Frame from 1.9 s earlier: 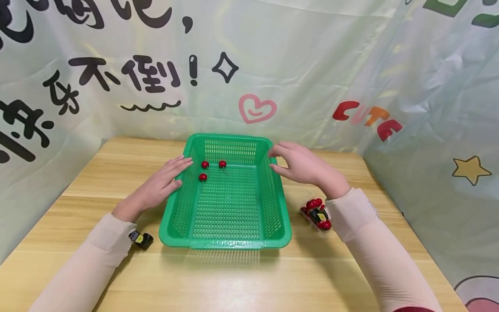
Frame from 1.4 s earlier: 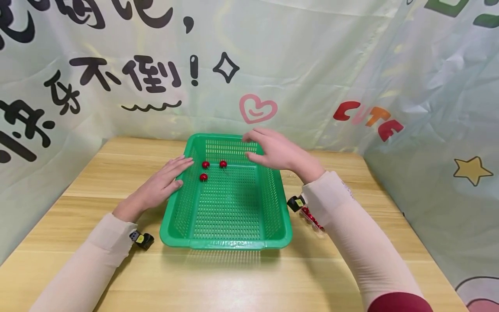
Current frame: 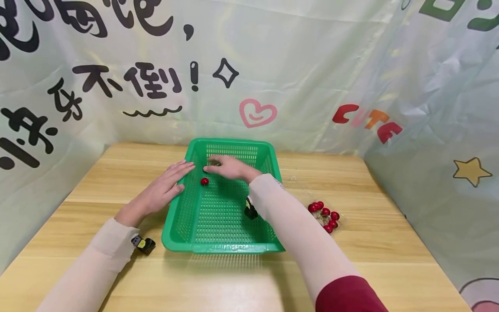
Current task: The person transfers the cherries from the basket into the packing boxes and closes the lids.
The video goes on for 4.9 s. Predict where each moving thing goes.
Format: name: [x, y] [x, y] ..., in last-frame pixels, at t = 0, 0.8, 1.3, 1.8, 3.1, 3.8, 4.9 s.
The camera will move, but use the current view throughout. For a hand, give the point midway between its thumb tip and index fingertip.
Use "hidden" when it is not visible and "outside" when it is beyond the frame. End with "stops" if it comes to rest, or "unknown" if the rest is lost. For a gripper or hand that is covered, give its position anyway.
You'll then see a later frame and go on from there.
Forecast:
red cherry: [204, 181] [204, 181] [204, 179] hidden [210, 158] [231, 153] [287, 162]
right hand: [208, 164] [203, 174] [202, 181] [202, 179] [210, 162] [233, 156] [289, 165]

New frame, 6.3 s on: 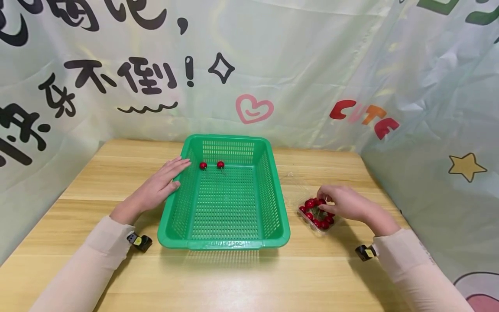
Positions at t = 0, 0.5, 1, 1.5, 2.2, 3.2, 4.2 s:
right hand: [324, 206] [325, 206] [322, 202] [308, 184] [264, 155] [222, 138] [214, 163]

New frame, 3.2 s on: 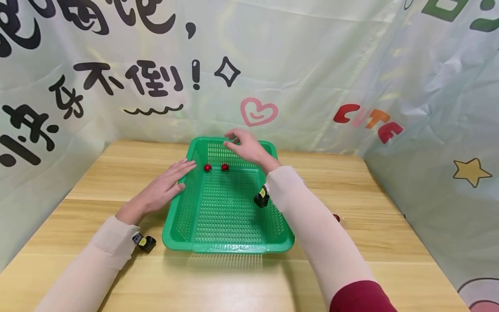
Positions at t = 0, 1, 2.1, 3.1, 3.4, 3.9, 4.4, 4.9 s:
red cherry: [225, 167] hidden [221, 159] [221, 151] [225, 146] [238, 142] [263, 145] [292, 158]
right hand: [227, 140] [218, 165] [220, 165] [220, 155] [224, 151] [238, 146] [264, 148] [294, 161]

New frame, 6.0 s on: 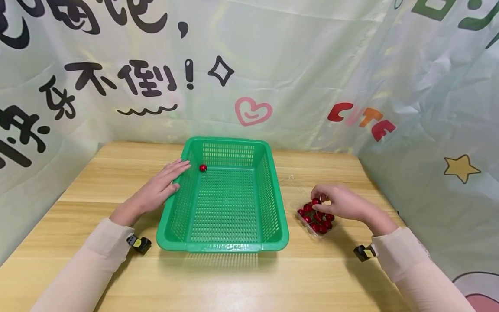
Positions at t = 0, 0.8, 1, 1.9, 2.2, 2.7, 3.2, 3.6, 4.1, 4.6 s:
red cherry: [316, 202] [313, 217] [312, 216] hidden hidden hidden hidden hidden hidden hidden
right hand: [317, 206] [317, 219] [317, 219] [314, 199] [300, 184] [266, 162] [236, 145] [218, 142] [210, 148] [205, 157]

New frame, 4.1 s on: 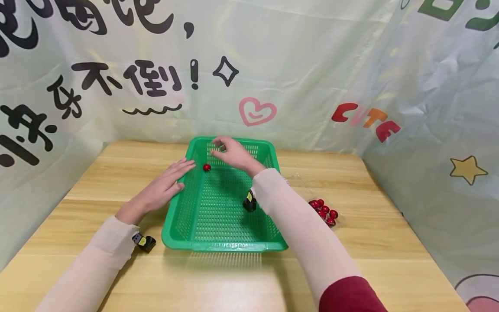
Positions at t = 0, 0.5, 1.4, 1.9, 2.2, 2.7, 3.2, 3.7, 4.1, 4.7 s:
red cherry: [207, 167] [207, 167] [206, 166] [210, 167] [211, 164] [216, 159] [232, 157] [241, 156] [254, 159] [278, 167]
right hand: [214, 148] [209, 157] [206, 168] [210, 172] [212, 170] [217, 167] [232, 162] [241, 160] [254, 162] [279, 169]

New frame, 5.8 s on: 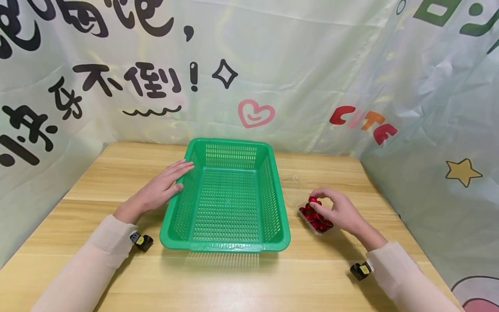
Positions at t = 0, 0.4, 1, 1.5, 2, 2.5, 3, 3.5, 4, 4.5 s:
red cherry: [313, 200] [314, 209] [313, 210] hidden hidden hidden hidden hidden hidden hidden
green plastic basket: [226, 198] [226, 198] [226, 195] [227, 187] [228, 186] [228, 186] [228, 183] [227, 180] stops
clear plastic box of cherries: [317, 218] [317, 218] [317, 218] [317, 218] [317, 218] [319, 215] [318, 216] [315, 220] [315, 225] [316, 231]
right hand: [316, 202] [318, 211] [316, 213] [318, 210] [328, 197] [334, 197] [335, 205] [333, 211] [335, 217] [336, 223]

